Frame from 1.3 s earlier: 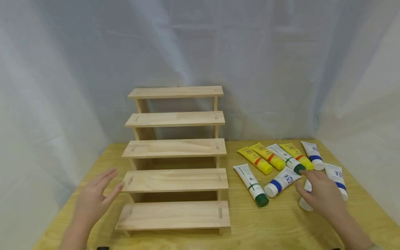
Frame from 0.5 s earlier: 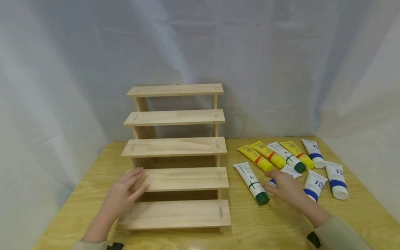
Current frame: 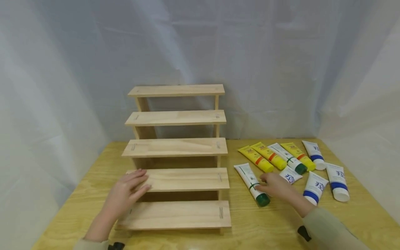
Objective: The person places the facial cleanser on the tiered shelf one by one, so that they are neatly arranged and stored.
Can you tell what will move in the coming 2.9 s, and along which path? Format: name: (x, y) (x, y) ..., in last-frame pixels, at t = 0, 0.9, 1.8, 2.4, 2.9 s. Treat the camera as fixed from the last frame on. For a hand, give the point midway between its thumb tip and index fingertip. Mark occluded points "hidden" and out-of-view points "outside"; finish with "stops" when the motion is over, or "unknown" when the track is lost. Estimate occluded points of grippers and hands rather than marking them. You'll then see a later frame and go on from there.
white tube with green cap: (252, 184) (249, 184) (253, 146) (245, 127) (229, 104)
right hand: (249, 183) (241, 183) (247, 147) (239, 130) (223, 109)

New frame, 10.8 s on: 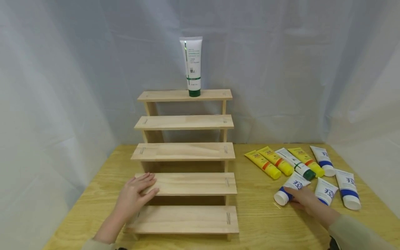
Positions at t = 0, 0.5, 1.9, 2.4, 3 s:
white tube with blue band: (291, 189) (290, 193) (286, 181) (270, 158) (245, 141)
right hand: (284, 186) (282, 192) (280, 179) (264, 160) (242, 145)

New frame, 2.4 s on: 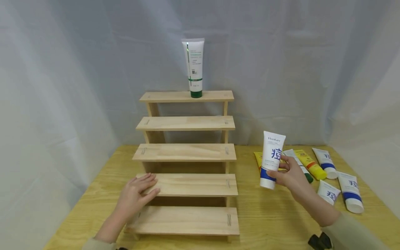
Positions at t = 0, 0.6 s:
white tube with blue band: (271, 160) (246, 143)
right hand: (265, 162) (244, 147)

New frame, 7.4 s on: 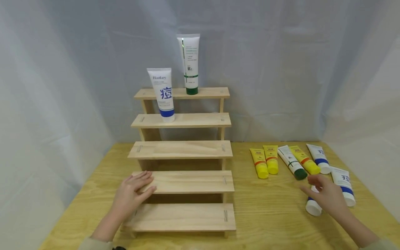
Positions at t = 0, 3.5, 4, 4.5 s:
white tube with blue band: (314, 199) hidden (310, 172) (286, 158)

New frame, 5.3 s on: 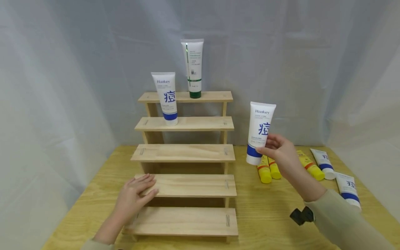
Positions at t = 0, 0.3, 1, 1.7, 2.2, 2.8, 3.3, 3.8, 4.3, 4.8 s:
white tube with blue band: (259, 133) (250, 122) (234, 103) (219, 96) (210, 98) stops
right hand: (252, 140) (244, 130) (229, 114) (215, 106) (207, 106) (206, 107) (207, 108) (224, 117) (242, 133) (253, 149)

